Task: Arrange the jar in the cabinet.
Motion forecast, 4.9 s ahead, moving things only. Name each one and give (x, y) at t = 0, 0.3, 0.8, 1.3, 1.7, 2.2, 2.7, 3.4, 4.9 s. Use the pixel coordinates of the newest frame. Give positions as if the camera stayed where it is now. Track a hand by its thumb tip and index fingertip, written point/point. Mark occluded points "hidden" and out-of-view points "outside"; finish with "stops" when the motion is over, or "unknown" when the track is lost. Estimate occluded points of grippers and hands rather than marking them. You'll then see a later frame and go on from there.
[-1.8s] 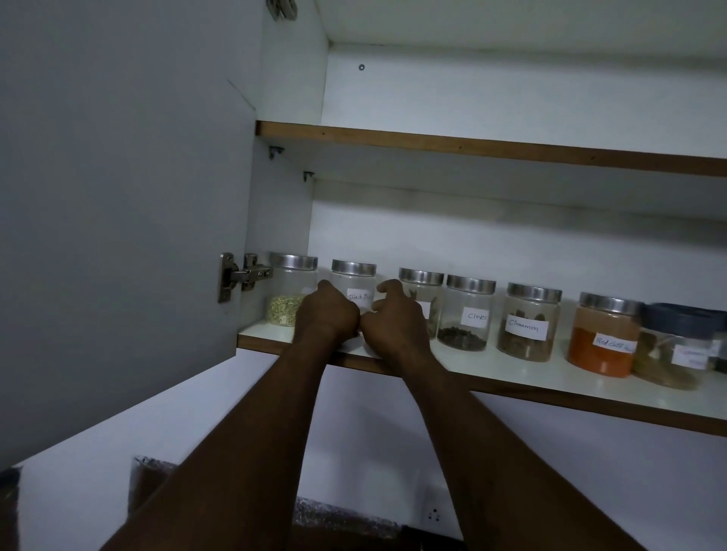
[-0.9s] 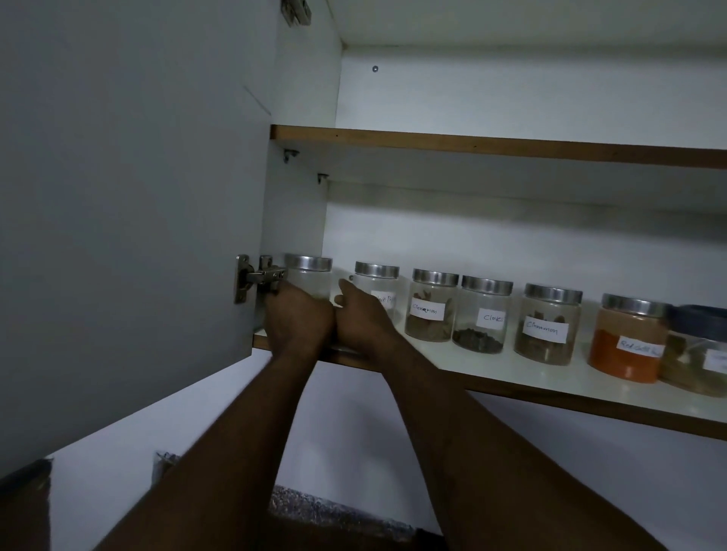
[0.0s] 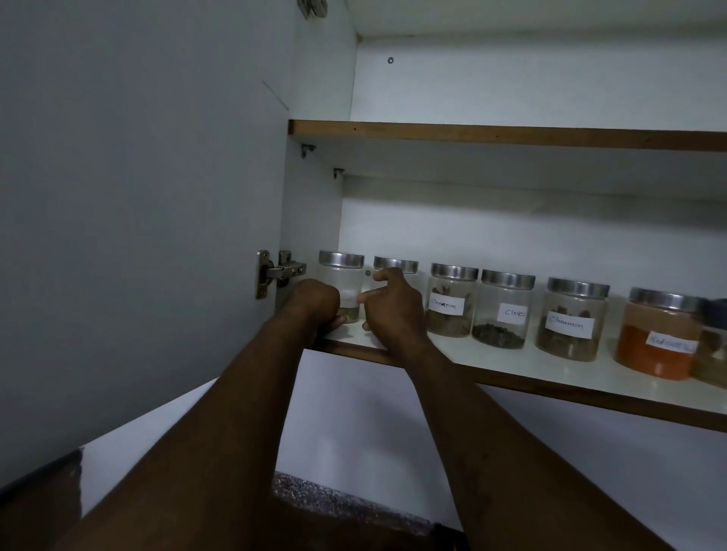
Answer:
steel-lidded jar of fennel: (340, 286) (342, 285) (338, 286) (323, 286) stops
grey-lidded jar of garam masala: (714, 343) (714, 343) (714, 343) (714, 343) (714, 343) outside (707, 334) (721, 333) (707, 330)
left hand: (329, 295)/(325, 292) (338, 312)/(324, 300) (334, 315)/(318, 304) (500, 326)/(501, 302) outside outside/(718, 328) outside/(689, 328) outside/(717, 364) (676, 362)/(638, 327)
right hand: (374, 296)/(375, 273) (361, 301)/(372, 272) (371, 299)/(374, 282) (496, 367)/(494, 355) outside outside outside outside (672, 360)/(661, 325)

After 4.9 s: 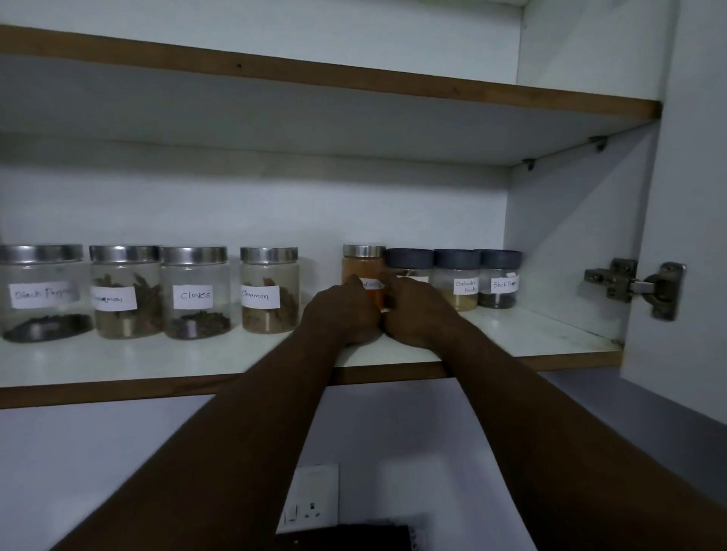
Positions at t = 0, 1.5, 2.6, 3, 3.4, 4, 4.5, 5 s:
steel-lidded jar of cloves: (197, 293) (197, 293) (197, 293) (197, 293) (196, 290) (256, 283) (271, 280) (270, 278)
steel-lidded jar of cinnamon: (269, 290) (298, 287) (319, 278) stops
left hand: (381, 315)/(360, 287) (294, 320)/(271, 303) (313, 309)/(305, 279) (280, 310)/(275, 310) (193, 325)/(158, 301) (248, 324)/(234, 290) (261, 319)/(238, 271) (218, 331)/(204, 334)
right hand: (377, 315)/(374, 282) (289, 325)/(320, 272) (296, 323)/(312, 288) (289, 326)/(308, 296) (251, 331)/(263, 300) (237, 325)/(274, 268) (250, 313)/(287, 277) (231, 325)/(249, 322)

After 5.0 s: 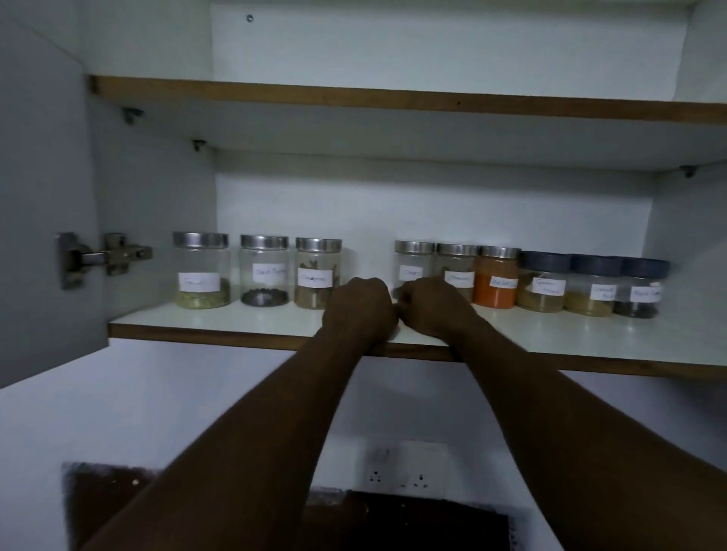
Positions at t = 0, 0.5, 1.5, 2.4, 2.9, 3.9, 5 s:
steel-lidded jar of fennel: (202, 270) (202, 270) (202, 270) (202, 270) (202, 270) (195, 266) (287, 264)
steel-lidded jar of black pepper: (264, 270) (264, 270) (264, 270) (264, 271) (315, 270) (328, 265) (328, 265)
steel-lidded jar of cinnamon: (317, 273) (317, 276) (371, 272) stops
left hand: (387, 311)/(377, 313) (332, 287)/(300, 278) (356, 308)/(348, 260) (278, 288)/(240, 273) (299, 315)/(287, 257) (208, 289)/(175, 261) (268, 287)/(263, 271)
right hand: (394, 307)/(403, 307) (330, 307)/(339, 271) (358, 298)/(371, 278) (263, 309)/(286, 261) (293, 302)/(327, 250) (249, 310)/(264, 283) (255, 292)/(304, 272)

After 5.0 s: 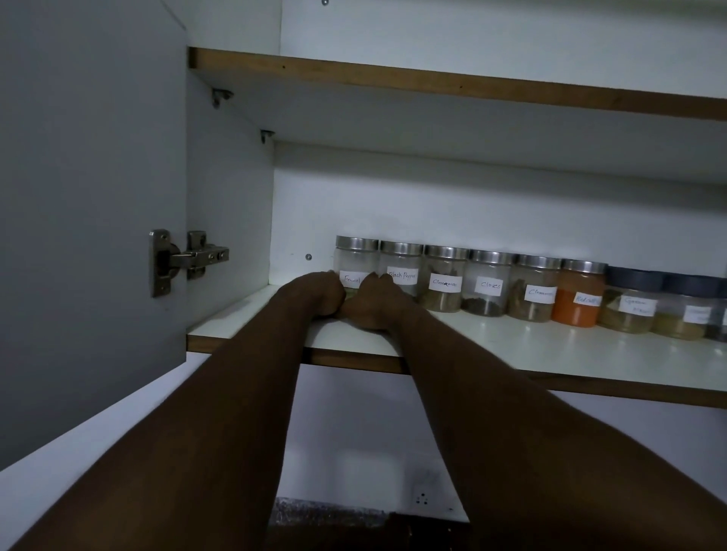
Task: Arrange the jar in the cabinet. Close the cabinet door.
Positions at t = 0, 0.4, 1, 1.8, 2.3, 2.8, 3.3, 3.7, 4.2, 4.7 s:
left-hinged wooden cabinet door: (91, 187) (91, 187) (91, 187) (91, 187) outside outside hidden hidden hidden outside
left hand: (336, 295)/(326, 276) (329, 304)/(321, 301) (348, 320)/(327, 336) unknown
right hand: (328, 301)/(372, 280) (337, 308)/(368, 279) (355, 349)/(363, 339) unknown

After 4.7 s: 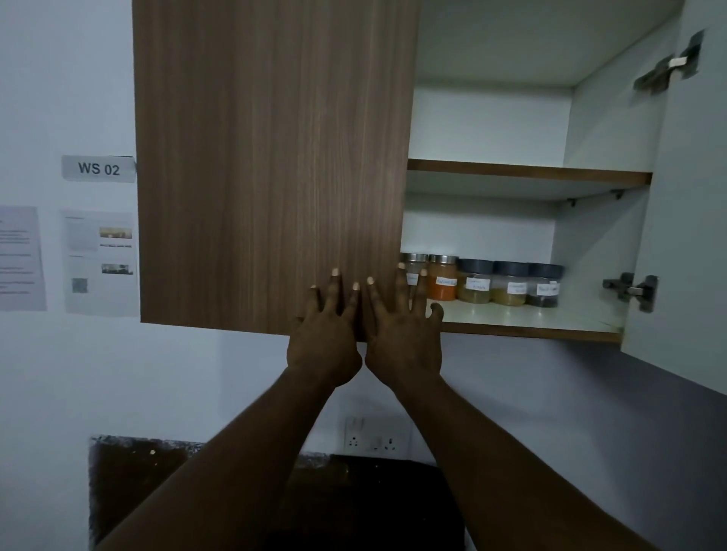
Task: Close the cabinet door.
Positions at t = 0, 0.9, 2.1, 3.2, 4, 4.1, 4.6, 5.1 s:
left-hinged wooden cabinet door: (273, 153) (270, 168) stops
right-hinged wooden cabinet door: (685, 193) (685, 193) outside (602, 143) (537, 166) (536, 178) (550, 173) (550, 173)
left hand: (355, 348)/(354, 281) (423, 361)/(423, 293) outside (459, 340)/(517, 291) (396, 342)/(414, 282) (398, 343)/(414, 282) (393, 366)/(405, 300) (369, 340)/(370, 291)
right hand: (362, 345)/(375, 276) (435, 367)/(450, 307) outside (468, 329)/(534, 287) (414, 325)/(438, 275) (413, 326)/(438, 277) (433, 344)/(438, 293) (430, 289)/(442, 268)

